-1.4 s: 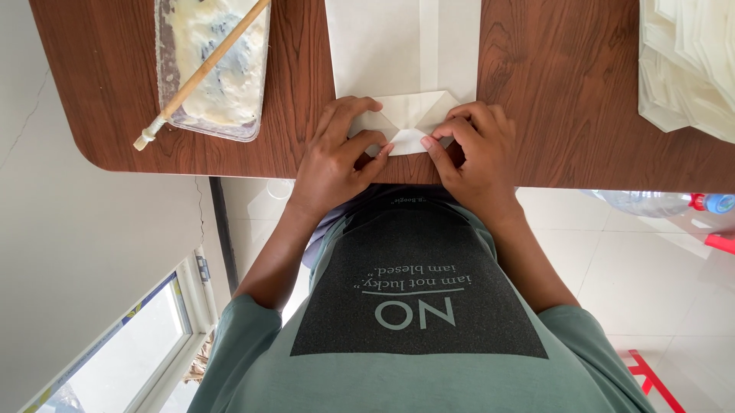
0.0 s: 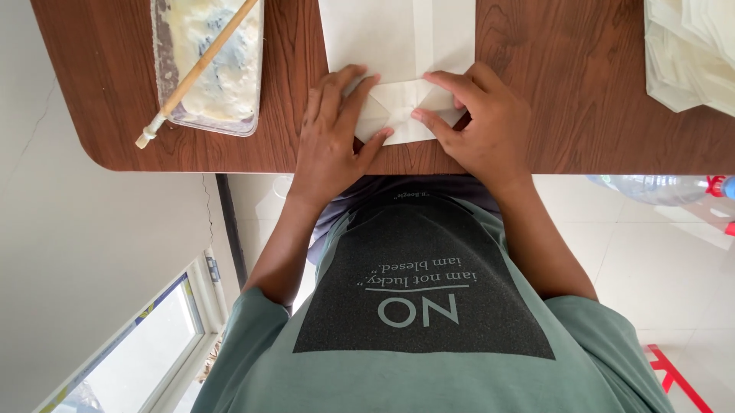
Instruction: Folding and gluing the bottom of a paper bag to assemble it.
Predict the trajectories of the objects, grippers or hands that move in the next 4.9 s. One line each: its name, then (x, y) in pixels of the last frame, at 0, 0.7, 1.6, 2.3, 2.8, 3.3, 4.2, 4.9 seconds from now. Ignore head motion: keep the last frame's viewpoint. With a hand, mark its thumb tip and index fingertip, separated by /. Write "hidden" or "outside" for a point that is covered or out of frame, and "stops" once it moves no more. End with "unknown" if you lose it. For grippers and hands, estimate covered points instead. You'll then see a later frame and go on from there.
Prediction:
white paper bag: (399, 55) (395, 61) (396, 48) (467, 83) (346, 142) (339, 136) (689, 4) (636, 7)
yellow cardboard template: hidden hidden hidden (318, 22) (195, 126) (175, 131) (223, 75) (415, 14)
left hand: (392, 124)/(373, 78) (381, 149)/(385, 149) (389, 151)/(384, 150) (352, 160)/(314, 118) (230, 184)/(222, 170) (205, 180)/(215, 174) (218, 138)/(203, 116) (461, 81)/outside
right hand: (414, 109)/(429, 76) (425, 136)/(434, 142) (446, 112)/(477, 92) (605, 109)/(590, 76) (426, 173)/(429, 156) (433, 172)/(441, 175) (617, 112)/(603, 97) (550, 127)/(541, 101)

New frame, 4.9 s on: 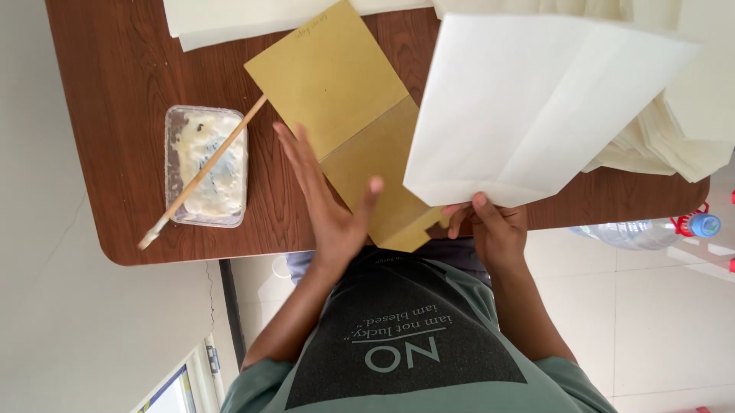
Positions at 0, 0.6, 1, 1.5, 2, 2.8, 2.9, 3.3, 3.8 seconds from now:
white paper bag: (526, 106) (510, 111) (602, 116) (673, 57) (705, 47) hidden hidden hidden hidden
wooden glue brush: (204, 171) (204, 171) (204, 171) (204, 171) (204, 171) (277, 200) (265, 214) (128, 238) (117, 193)
left hand: (384, 177)/(292, 125) (451, 181)/(444, 196) (536, 155)/(528, 173) (628, 88)/(602, 115) (405, 108)/(407, 107) (304, 211)/(298, 215) (301, 219)/(298, 222) (192, 216)/(199, 213) (182, 179)/(191, 177)
right hand: (479, 198)/(468, 179) (519, 195)/(481, 207) (583, 208)/(548, 213) (647, 164)/(622, 162) (532, 164)/(526, 160) (367, 206)/(361, 184) (349, 205)/(339, 186) (262, 176)/(259, 174) (269, 158)/(276, 132)

